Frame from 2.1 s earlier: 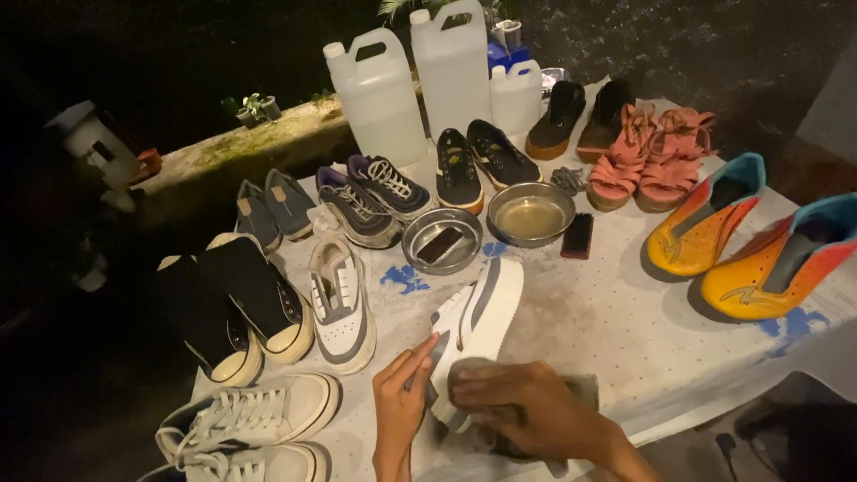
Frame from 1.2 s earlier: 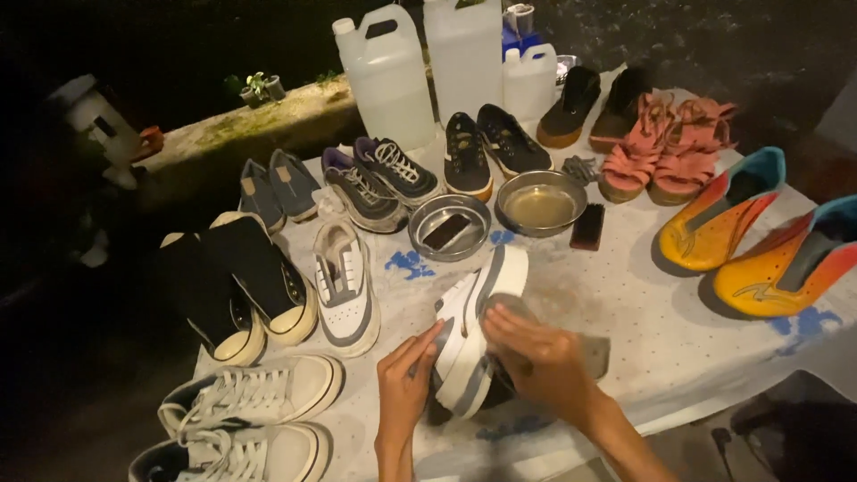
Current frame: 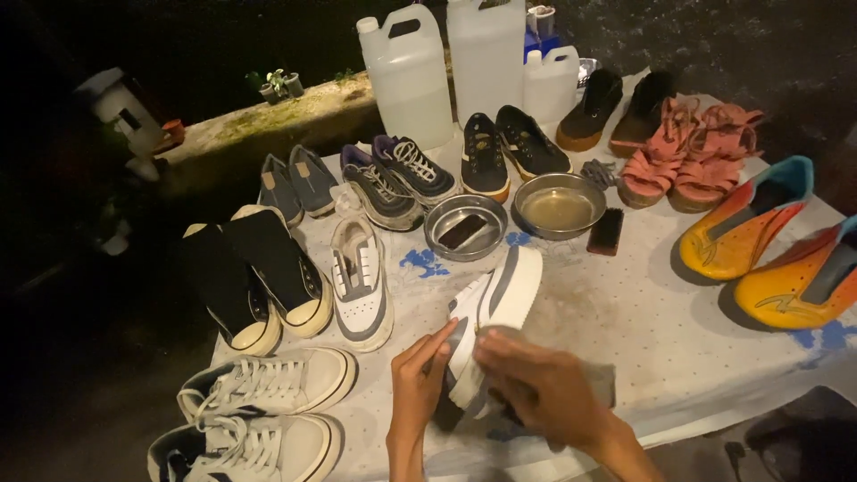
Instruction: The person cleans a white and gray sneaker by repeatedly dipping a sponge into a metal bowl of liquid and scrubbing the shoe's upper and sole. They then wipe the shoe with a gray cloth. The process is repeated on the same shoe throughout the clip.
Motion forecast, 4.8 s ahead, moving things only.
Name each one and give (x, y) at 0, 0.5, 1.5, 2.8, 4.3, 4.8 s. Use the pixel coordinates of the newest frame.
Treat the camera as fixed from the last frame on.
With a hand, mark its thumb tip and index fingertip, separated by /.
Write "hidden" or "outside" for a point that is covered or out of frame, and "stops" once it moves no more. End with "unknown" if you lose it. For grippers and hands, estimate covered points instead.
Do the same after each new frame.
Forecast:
gray cloth: (549, 391) (518, 417) (579, 399) (691, 296) stops
dark scrubbing brush: (463, 232) (463, 232) (463, 232) (458, 230) (449, 207) (439, 177)
left hand: (449, 346)/(455, 321) (448, 343)/(456, 319) (446, 342)/(457, 318) (441, 304)/(454, 299) (442, 309)/(451, 287) (444, 311)/(452, 291)
right hand: (492, 374)/(477, 354) (497, 412)/(477, 390) (553, 392)/(575, 391) (477, 228)/(467, 217) (461, 218)/(443, 197) (447, 194)/(425, 184)

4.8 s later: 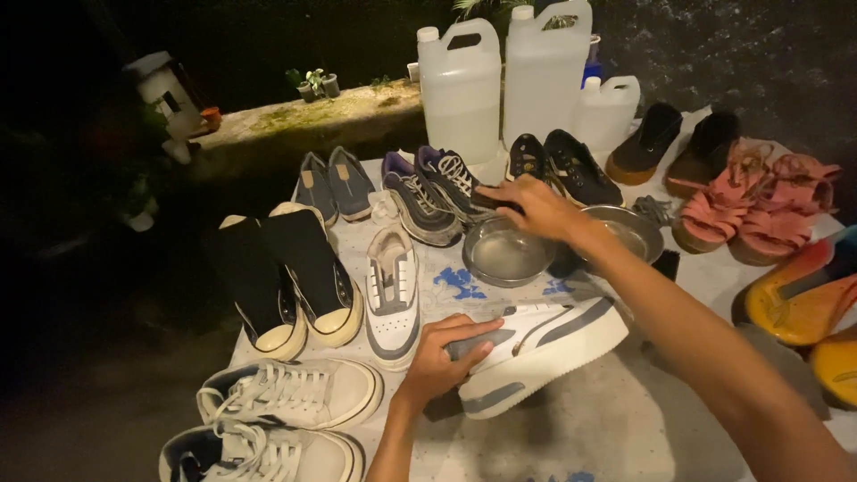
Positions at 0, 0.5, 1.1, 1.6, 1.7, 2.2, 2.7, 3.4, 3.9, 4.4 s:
dark scrubbing brush: (493, 199) (510, 226) (512, 217) (508, 215) (509, 215) (511, 216) (508, 218) (504, 221) (498, 231) (491, 230)
right hand: (497, 217)/(474, 205) (511, 248)/(509, 206) (512, 242)/(510, 198) (508, 235)/(503, 196) (507, 235)/(502, 197) (508, 236)/(505, 196) (502, 234)/(493, 198) (505, 239)/(485, 214) (509, 242)/(482, 222) (502, 239)/(490, 215)

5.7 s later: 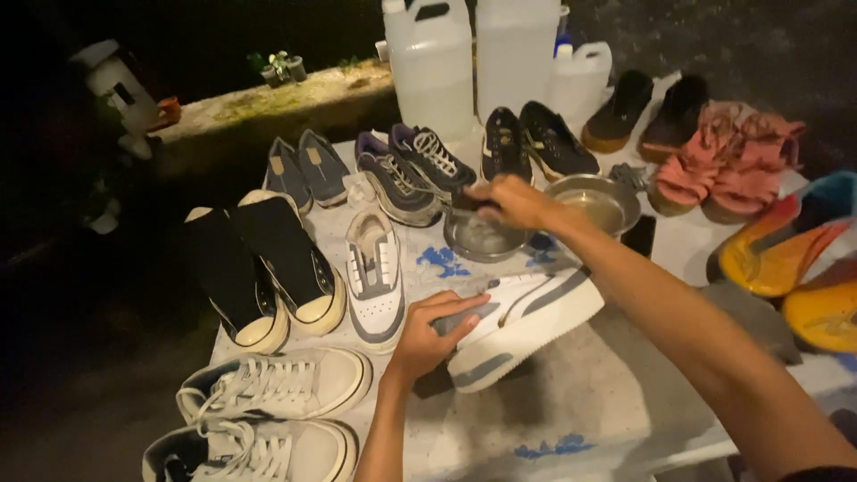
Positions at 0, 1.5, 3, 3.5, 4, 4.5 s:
dark scrubbing brush: (470, 201) (580, 206) (602, 177) (601, 178) (600, 178) (586, 188)
right hand: (477, 222)/(467, 206) (588, 219)/(577, 194) (600, 198)/(609, 160) (601, 198)/(609, 161) (602, 198)/(608, 162) (595, 209)/(589, 174)

